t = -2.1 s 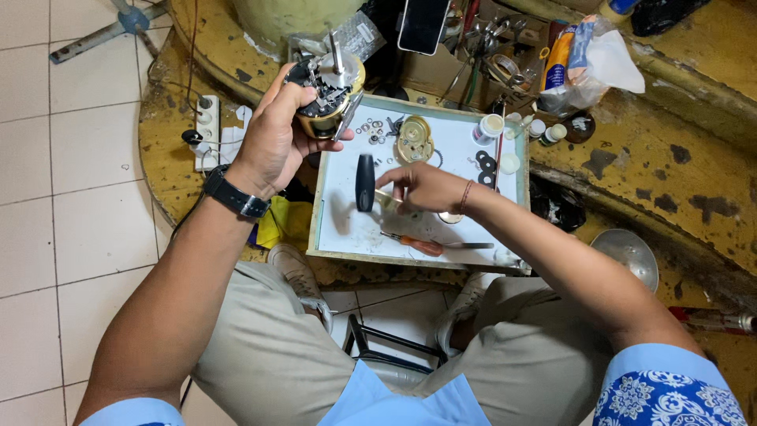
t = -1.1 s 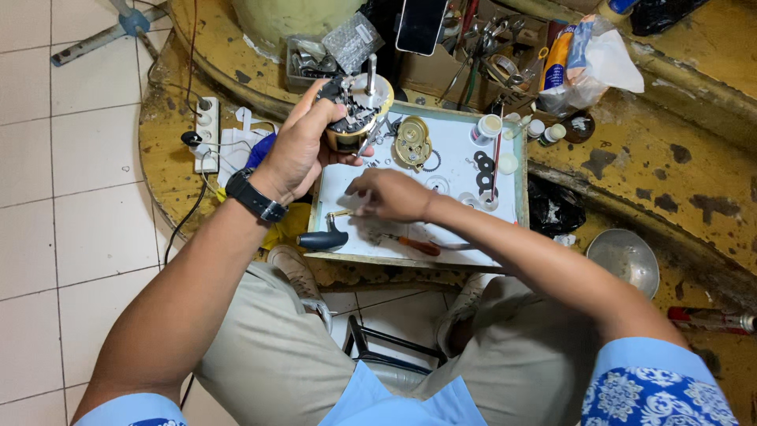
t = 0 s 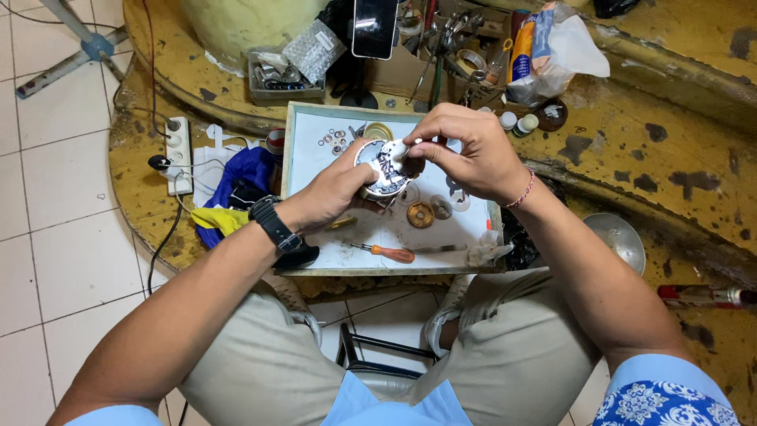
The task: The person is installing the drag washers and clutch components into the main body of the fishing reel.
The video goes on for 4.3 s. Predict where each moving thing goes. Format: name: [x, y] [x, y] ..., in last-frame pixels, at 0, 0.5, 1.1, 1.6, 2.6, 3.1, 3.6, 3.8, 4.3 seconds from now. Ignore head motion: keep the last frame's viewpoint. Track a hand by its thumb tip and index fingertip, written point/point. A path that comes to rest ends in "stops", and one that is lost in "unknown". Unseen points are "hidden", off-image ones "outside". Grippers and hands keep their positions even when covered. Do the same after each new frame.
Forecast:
fishing reel body with gear and shaft: [384, 168] [386, 178] [384, 185] [382, 184] [374, 180] [366, 164] [366, 154] stops
left hand: [375, 172]/[388, 151] [377, 185]/[393, 159] [369, 197]/[390, 165] [369, 196]/[384, 164] [358, 189]/[366, 164] [359, 188]/[358, 145] [358, 175]/[362, 127] stops
right hand: [406, 144]/[407, 143] [406, 158]/[405, 161] [401, 166]/[401, 166] [401, 165]/[409, 163] [401, 167]/[406, 167] [401, 160]/[416, 175] [403, 152]/[411, 177] stops

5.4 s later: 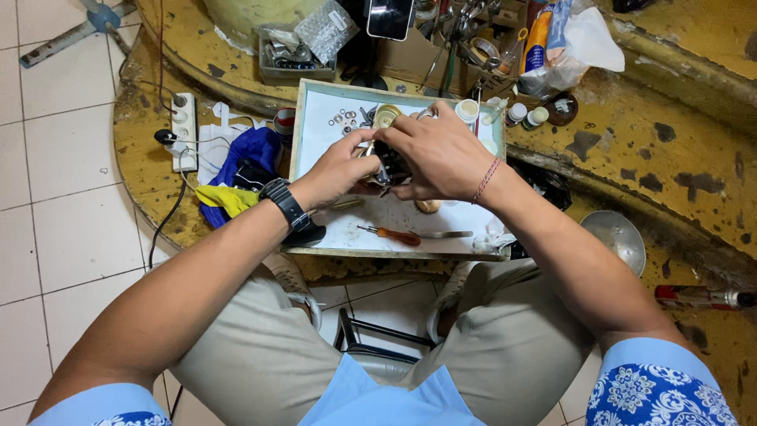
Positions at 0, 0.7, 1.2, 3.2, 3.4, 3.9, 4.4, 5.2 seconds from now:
fishing reel body with gear and shaft: [383, 167] [382, 152] [365, 191] [378, 203] [378, 203] [370, 194] stops
thin red paintbrush: [478, 112] [478, 112] [478, 112] [478, 112] [478, 112] [471, 147] [535, 91] [522, 82]
yellow and blue cloth: [231, 193] [231, 193] [231, 193] [231, 193] [231, 193] [231, 193] [231, 193] [242, 207]
left hand: [381, 167]/[391, 136] [339, 218]/[331, 209] [313, 184]/[308, 196] [369, 144]/[350, 116] [380, 154]/[358, 129] [376, 204]/[366, 160] [289, 102]/[290, 90] [250, 219]/[254, 205]
right hand: [396, 193]/[384, 140] [406, 176]/[387, 134] [390, 200]/[355, 173] outside [637, 188]/[640, 212] [476, 150]/[468, 147] [517, 94]/[507, 87] [495, 101]/[488, 105]

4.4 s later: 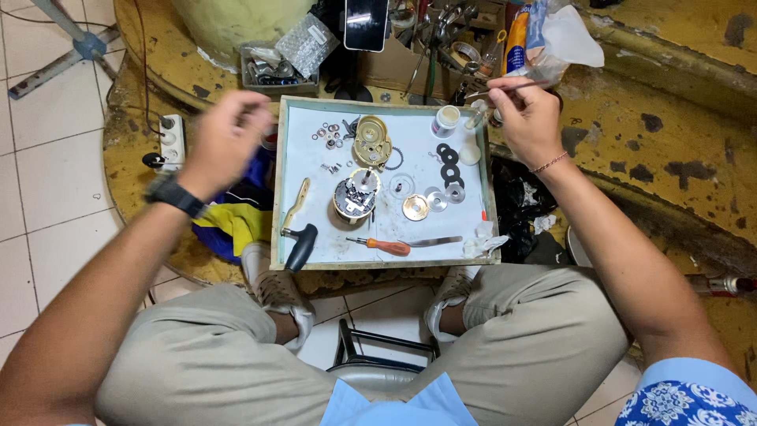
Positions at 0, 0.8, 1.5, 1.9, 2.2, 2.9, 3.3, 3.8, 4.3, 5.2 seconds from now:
fishing reel body with gear and shaft: [355, 198] [355, 198] [355, 198] [356, 193] [358, 194] [359, 152] [367, 157] [366, 153] [373, 151] [374, 151]
thin red paintbrush: [506, 89] [495, 88] [513, 78] [544, 64] [546, 74] [549, 70] [504, 76] [529, 64] [564, 89] [448, 202]
yellow and blue cloth: [234, 220] [233, 221] [210, 219] stops
left hand: [266, 114]/[267, 102] [242, 231]/[245, 217] [245, 168]/[239, 140] [364, 236]/[349, 169] [363, 229]/[354, 171] [382, 182]/[354, 129] [386, 190]/[365, 135] [383, 181]/[361, 126] [369, 169]/[368, 127] [374, 170]/[366, 125]
right hand: [492, 92]/[482, 85] [472, 100]/[466, 104] [494, 78]/[489, 90] [527, 58]/[514, 71] [525, 65]/[508, 82] [511, 72]/[499, 85] [485, 80]/[480, 89] [511, 64]/[503, 75] [520, 89]/[501, 105] [412, 192]/[406, 186]

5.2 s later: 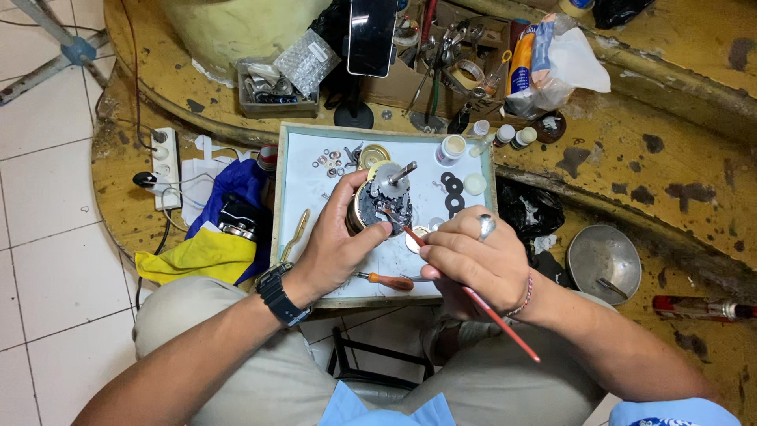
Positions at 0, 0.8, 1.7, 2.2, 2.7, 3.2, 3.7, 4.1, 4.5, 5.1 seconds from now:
fishing reel body with gear and shaft: [382, 204] [389, 210] [395, 214] [393, 212] [385, 202] stops
thin red paintbrush: [470, 292] [523, 234] [495, 210] [496, 212] [497, 238] [484, 235] [477, 235] [479, 229] [487, 244] [487, 247]
left hand: [383, 224]/[373, 174] [384, 233]/[388, 179] [392, 241]/[398, 185] [392, 239]/[396, 182] [391, 231]/[381, 174] stops
right hand: [427, 269]/[420, 258] [477, 225]/[464, 224] [449, 205]/[444, 218] [451, 205]/[445, 216] [446, 224]/[440, 229] [439, 224]/[430, 227] [433, 224]/[427, 230] [437, 217]/[430, 223] [435, 230]/[429, 231] [434, 235]/[426, 234]

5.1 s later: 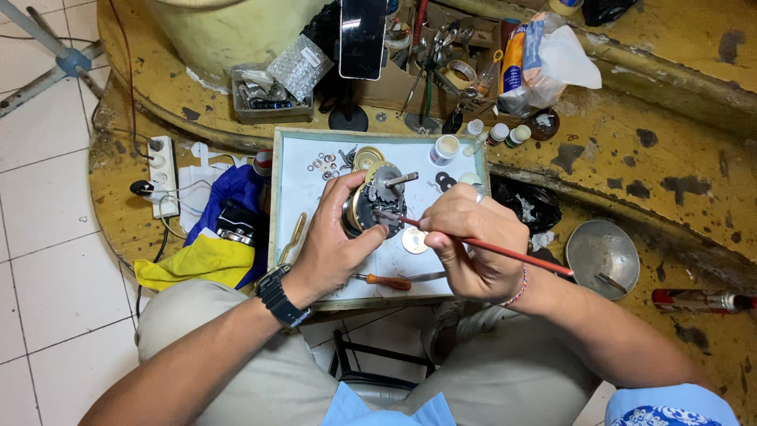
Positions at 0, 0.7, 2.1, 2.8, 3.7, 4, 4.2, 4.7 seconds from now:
fishing reel body with gear and shaft: [375, 202] [370, 199] [371, 194] [370, 192] [328, 194] [304, 201] [290, 200] [350, 225]
thin red paintbrush: [477, 243] [498, 242] [494, 279] [501, 276] [481, 159] [465, 174] [465, 172] [468, 167]
left hand: [381, 230]/[371, 173] [377, 226]/[366, 169] [360, 230]/[365, 164] [360, 227]/[364, 162] [359, 219]/[322, 170] [335, 219]/[298, 186] [321, 215]/[282, 186] [366, 260]/[343, 211]
right hand: [424, 233]/[417, 233] [446, 231]/[433, 231] [442, 270]/[423, 255] [447, 262]/[434, 249] [478, 156]/[476, 146] [470, 182]/[461, 161] [473, 188]/[458, 163] [481, 273]/[486, 251]

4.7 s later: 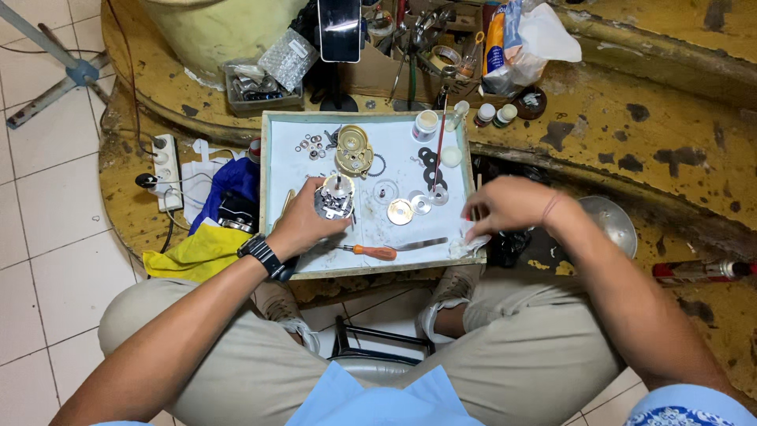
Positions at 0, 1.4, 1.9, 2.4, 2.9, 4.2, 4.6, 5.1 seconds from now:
fishing reel body with gear and shaft: [335, 199] [331, 202] [331, 202] [332, 198] [331, 201] [307, 213] stops
thin red paintbrush: [440, 144] [440, 144] [440, 144] [440, 144] [440, 144] [440, 135] [461, 108] [455, 99]
gold reel side plate: [352, 149] [352, 149] [352, 149] [349, 156] [353, 139] [333, 131] [338, 132] [343, 140]
crumpled white tissue: [470, 240] [466, 231] [456, 248] stops
left hand: [349, 228]/[328, 186] [459, 236]/[465, 231] [328, 134]/[334, 132] [347, 198]/[317, 169] [344, 222]/[310, 190] [302, 98]/[346, 115] [314, 102]/[353, 118] [318, 100]/[363, 129]
right hand: [460, 236]/[466, 218] [472, 226]/[460, 222] [403, 183]/[401, 152] [355, 181]/[340, 134] [354, 167]/[343, 114] [453, 154]/[437, 150] [462, 116]/[453, 108] [446, 105]/[441, 105]

